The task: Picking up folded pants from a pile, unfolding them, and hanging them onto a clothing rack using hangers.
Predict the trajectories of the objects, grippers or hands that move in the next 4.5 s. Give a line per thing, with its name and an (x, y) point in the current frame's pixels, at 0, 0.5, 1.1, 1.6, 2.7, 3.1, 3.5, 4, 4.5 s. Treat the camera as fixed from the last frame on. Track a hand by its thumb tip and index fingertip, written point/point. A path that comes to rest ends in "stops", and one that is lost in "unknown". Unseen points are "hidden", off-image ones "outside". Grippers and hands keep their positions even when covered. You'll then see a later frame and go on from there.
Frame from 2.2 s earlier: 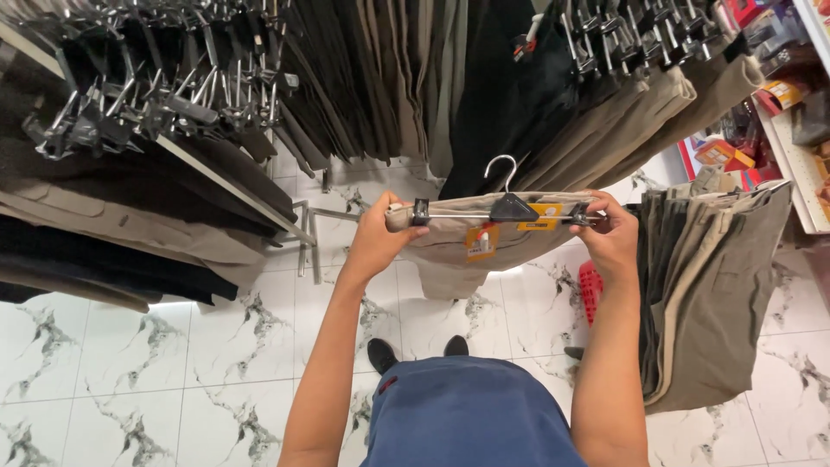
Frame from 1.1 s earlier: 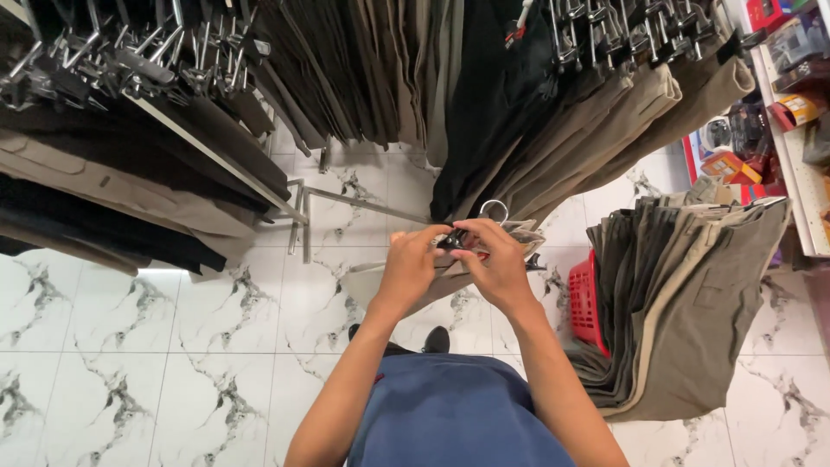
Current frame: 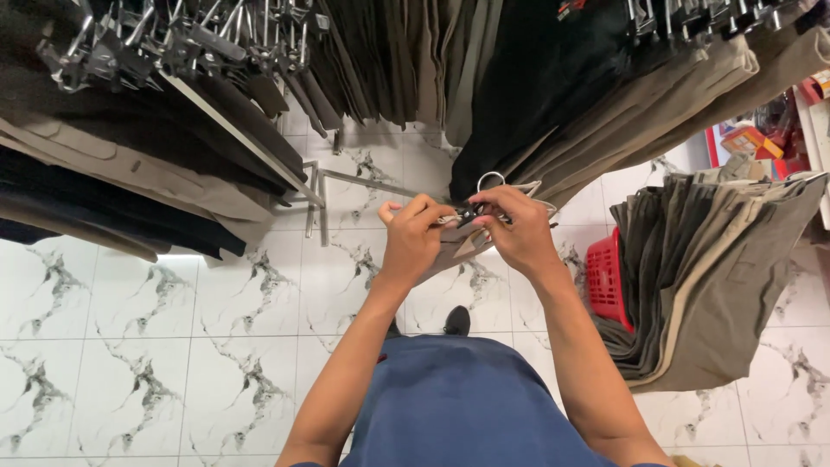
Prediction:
beige pants on a clip hanger: (462, 243) (441, 237) (435, 265) (422, 236) (379, 239) (371, 246) (363, 240) (366, 245) (365, 238)
left hand: (451, 217)/(453, 218) (418, 216)/(421, 222) (399, 239)/(408, 250) (334, 209)/(329, 201) (466, 236)/(465, 204) (450, 239)/(447, 204) (438, 221)/(435, 195) (434, 211)/(442, 204) (441, 210)/(444, 206)
right hand: (469, 217)/(472, 201) (491, 220)/(521, 167) (512, 245)/(495, 213) (492, 226)/(511, 209) (460, 235)/(469, 216) (454, 231)/(458, 217) (457, 228)/(464, 212) (452, 226)/(455, 218) (451, 223)/(455, 215)

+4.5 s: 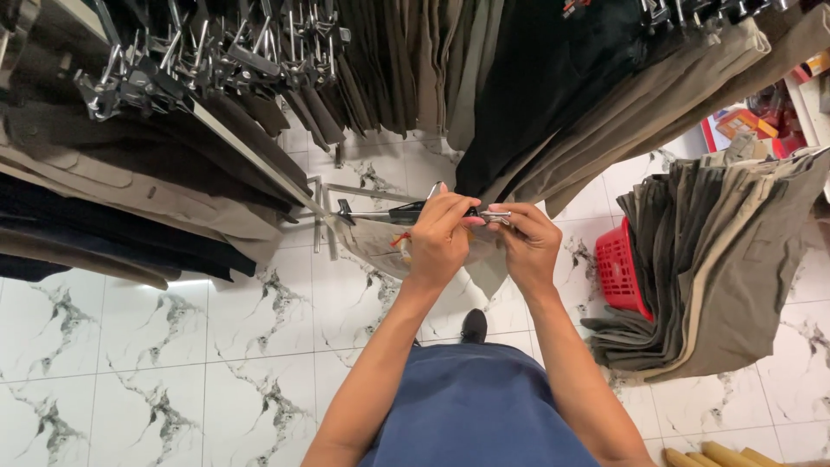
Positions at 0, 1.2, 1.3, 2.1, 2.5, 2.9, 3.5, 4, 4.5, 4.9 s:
beige pants on a clip hanger: (401, 241) (475, 220) (480, 218) (475, 230) (472, 212) (471, 210) (471, 208) (487, 246) (488, 257) (474, 233)
left hand: (477, 207)/(480, 203) (408, 228)/(407, 202) (410, 226)/(409, 201) (417, 226)/(413, 211) (413, 199)/(409, 187) (418, 181)/(411, 182) (423, 192)/(418, 190) (435, 235)/(435, 228) (440, 257)/(469, 242) (452, 248)/(450, 234)
right hand: (485, 220)/(488, 211) (554, 166)/(562, 168) (559, 165)/(569, 158) (549, 221)/(536, 199) (556, 196)/(541, 174) (553, 184)/(538, 159) (547, 194)/(541, 172) (554, 229)/(541, 216) (492, 214)/(491, 206) (529, 190)/(529, 205)

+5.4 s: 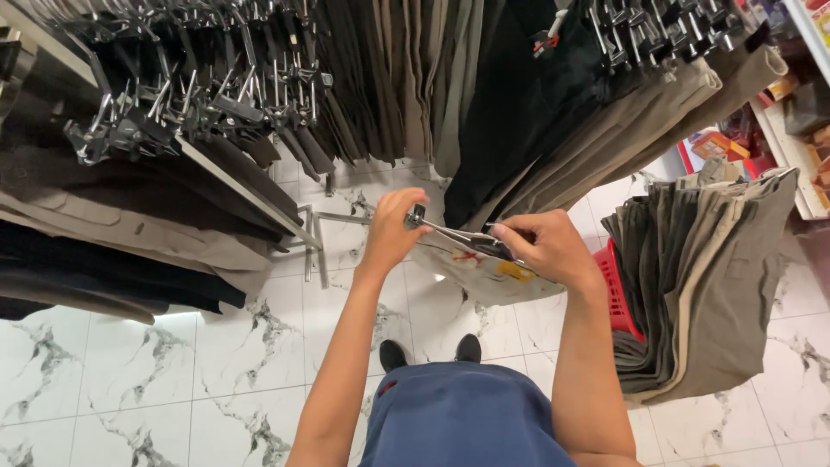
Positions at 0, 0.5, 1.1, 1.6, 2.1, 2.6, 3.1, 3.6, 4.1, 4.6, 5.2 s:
beige pants on a clip hanger: (482, 266) (514, 261) (496, 260) (482, 253) (504, 261) (501, 260) (492, 258) (483, 266) (489, 264) (499, 258) (485, 269)
left hand: (438, 234)/(427, 201) (433, 319)/(423, 308) (464, 331)/(457, 304) (443, 331)/(433, 313) (399, 368)/(396, 365) (384, 379)/(386, 379) (390, 369)/(392, 370) (387, 373)/(390, 373) (384, 373)/(387, 373) (377, 382)/(381, 380) (373, 391)/(376, 391)
right hand: (498, 229)/(495, 240) (536, 209)/(531, 222) (543, 209)/(534, 218) (543, 207)/(535, 215) (563, 198)/(553, 217) (559, 201)/(548, 217) (538, 208)/(528, 225) (537, 206)/(529, 216) (540, 205)/(531, 218) (539, 206)/(529, 217) (541, 212)/(534, 226)

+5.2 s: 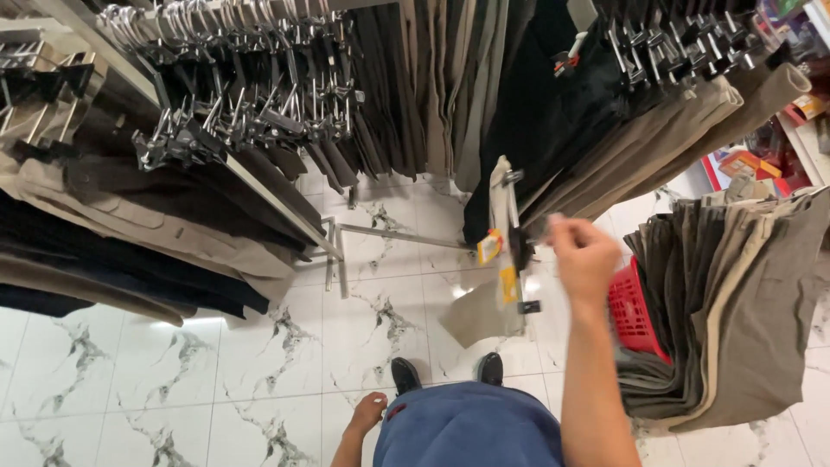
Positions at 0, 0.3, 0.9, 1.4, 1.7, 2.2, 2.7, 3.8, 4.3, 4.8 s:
beige pants on a clip hanger: (499, 272) (516, 266) (500, 261) (511, 260) (545, 254) (545, 256) (542, 257) (505, 264) (488, 257) (480, 267)
left hand: (387, 397)/(390, 398) (389, 396)/(392, 397) (394, 389)/(398, 389) (387, 393)/(392, 393) (395, 384)/(400, 383) (399, 387)/(404, 390) (407, 390)/(410, 393) (413, 369)/(415, 367) (440, 295)/(440, 279) (460, 250)/(454, 233)
right hand: (555, 218)/(548, 231) (557, 216)/(550, 229) (544, 213)/(536, 228) (553, 215)/(547, 225) (608, 208)/(602, 216) (610, 214)/(602, 221) (603, 205)/(598, 212) (534, 219)/(528, 227) (520, 220)/(518, 223) (494, 233)/(492, 233)

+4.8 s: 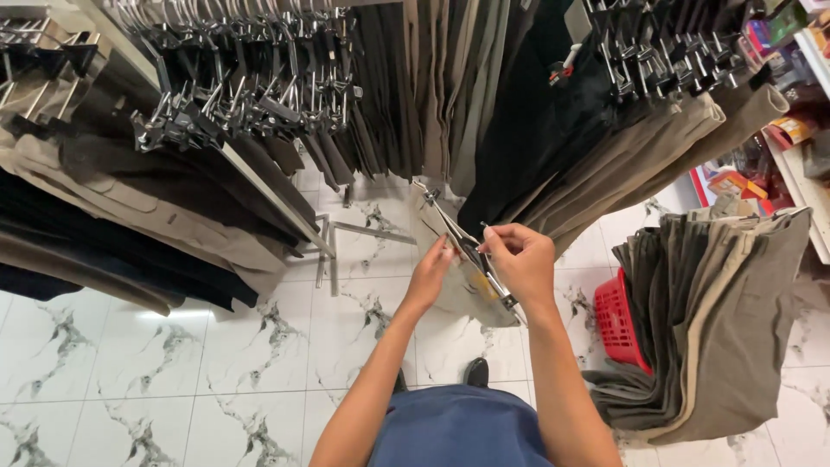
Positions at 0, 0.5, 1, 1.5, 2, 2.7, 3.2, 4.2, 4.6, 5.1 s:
beige pants on a clip hanger: (469, 266) (445, 275) (378, 294) (363, 272) (366, 279) (406, 278) (397, 280) (386, 283) (385, 275) (387, 267)
left hand: (452, 250)/(447, 234) (454, 234)/(467, 240) (357, 259)/(370, 265) (341, 261)/(357, 263) (317, 260)/(334, 265) (390, 255)/(407, 268) (377, 256)/(394, 270) (354, 264)/(371, 266) (321, 263)/(341, 282) (331, 261)/(348, 276)
right hand: (485, 233)/(483, 233) (459, 249)/(473, 237) (523, 312)/(527, 311) (546, 411)/(541, 416) (543, 377)/(537, 378) (543, 385)/(541, 389) (543, 382)/(539, 384) (544, 384)/(539, 387) (536, 383)/(532, 385) (545, 384)/(540, 384)

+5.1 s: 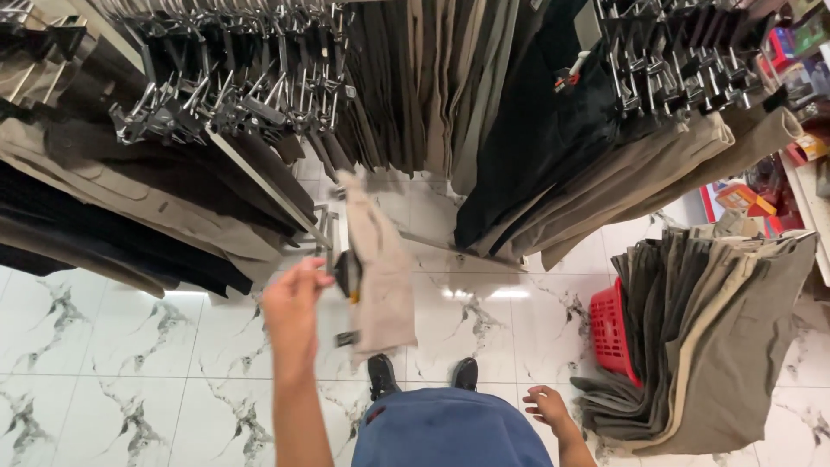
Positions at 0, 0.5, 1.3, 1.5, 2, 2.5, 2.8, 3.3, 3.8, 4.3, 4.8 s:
beige pants on a clip hanger: (373, 275) (384, 272) (368, 285) (370, 275) (354, 261) (319, 256) (356, 256) (393, 248) (415, 145) (446, 81) (453, 86)
left hand: (316, 266)/(332, 283) (334, 268)/(349, 285) (352, 260)/(365, 283) (348, 257)/(363, 277) (341, 253)/(358, 267) (325, 258)/(344, 269) (345, 250)/(364, 247) (363, 225)/(370, 211) (447, 243)/(419, 185) (438, 166)/(443, 129) (459, 159)/(450, 137)
right hand: (533, 393)/(528, 393) (529, 393)/(525, 396) (521, 392)/(518, 395) (521, 392)/(517, 395) (510, 382)/(507, 386) (472, 315)/(471, 312) (373, 285)/(385, 271) (381, 255)/(392, 261) (426, 132)/(432, 151) (447, 50)/(455, 65) (481, 99)/(489, 85)

